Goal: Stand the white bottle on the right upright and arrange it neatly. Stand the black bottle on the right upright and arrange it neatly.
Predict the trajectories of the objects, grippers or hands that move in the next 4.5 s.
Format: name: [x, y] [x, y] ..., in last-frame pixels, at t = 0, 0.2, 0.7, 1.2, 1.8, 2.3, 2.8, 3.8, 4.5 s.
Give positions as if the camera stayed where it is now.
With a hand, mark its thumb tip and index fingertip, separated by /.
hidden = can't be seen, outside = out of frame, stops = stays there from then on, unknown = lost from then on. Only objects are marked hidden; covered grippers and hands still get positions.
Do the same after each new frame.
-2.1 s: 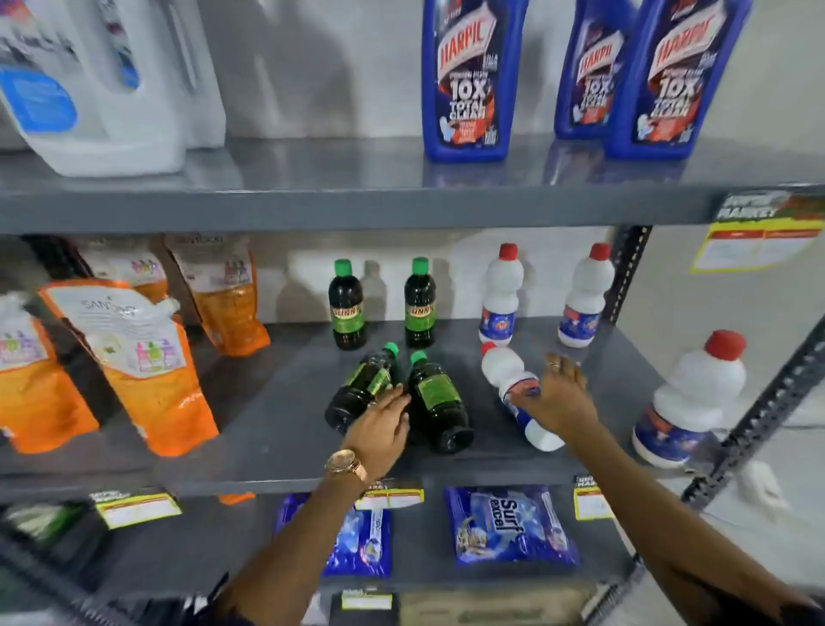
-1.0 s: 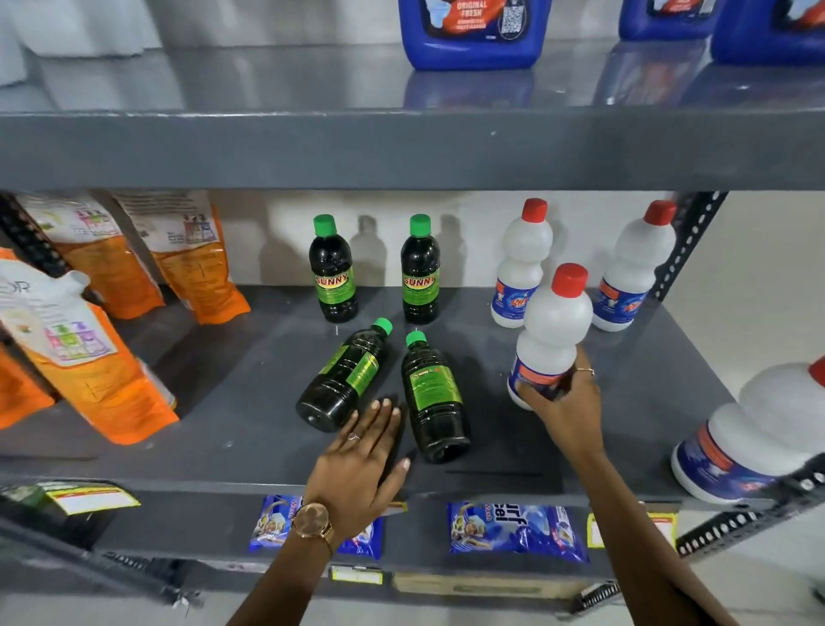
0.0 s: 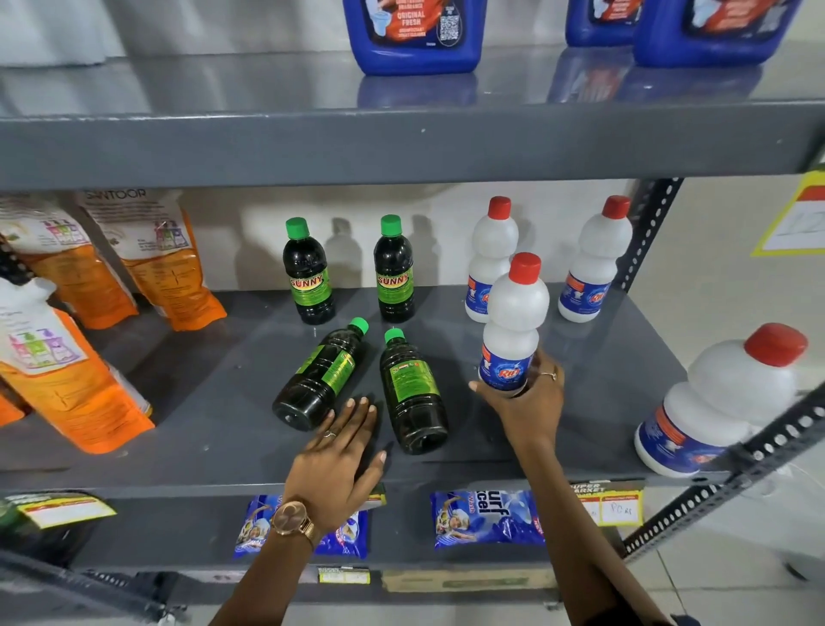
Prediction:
white bottle with red cap: [513, 324] [515, 330] [542, 397] [543, 400] [552, 406] stops
black bottle with green cap: [411, 391] [411, 391] [411, 391] [411, 391] [411, 391] [402, 350] [414, 335] [406, 337] [420, 408]
left hand: [383, 452]/[370, 409] [381, 451]/[368, 408] [381, 447]/[363, 411] [382, 449]/[366, 415] [255, 422]/[252, 384] [259, 406]/[249, 370] stops
right hand: [476, 381]/[525, 347] [482, 390]/[523, 363] [496, 461]/[544, 429] [498, 466]/[544, 434] [369, 435]/[415, 399] [371, 377]/[420, 359] [381, 372]/[433, 333] [372, 383]/[412, 350] [371, 458]/[435, 426]

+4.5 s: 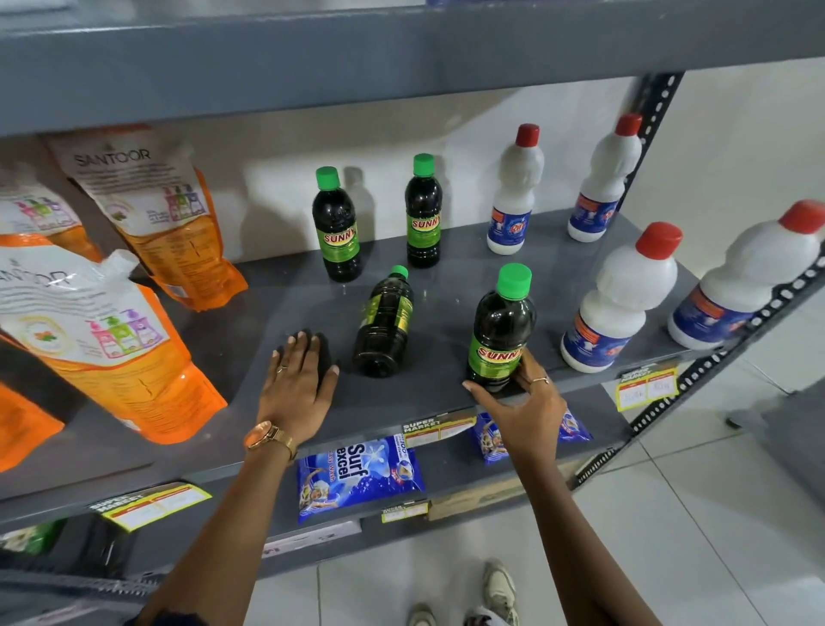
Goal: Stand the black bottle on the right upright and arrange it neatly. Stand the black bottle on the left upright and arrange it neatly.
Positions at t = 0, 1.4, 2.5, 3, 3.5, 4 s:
black bottle with green cap: [384, 323] [387, 322] [369, 284] [363, 290] [359, 291] [367, 340]
right hand: [468, 383]/[512, 346] [361, 318]/[390, 331] [331, 333]/[383, 297] [330, 340]/[380, 302] [336, 343]/[371, 302] [355, 403]/[379, 358]

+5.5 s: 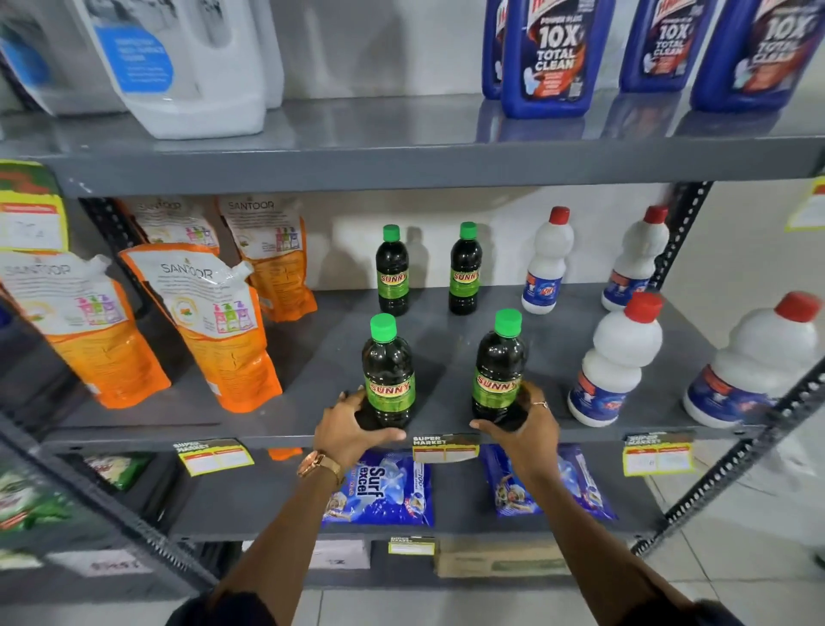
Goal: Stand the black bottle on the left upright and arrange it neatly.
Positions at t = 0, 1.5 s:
left hand: [407, 432]/[378, 398] [522, 436]/[485, 395]
right hand: [470, 425]/[507, 387] [585, 441]/[609, 400]

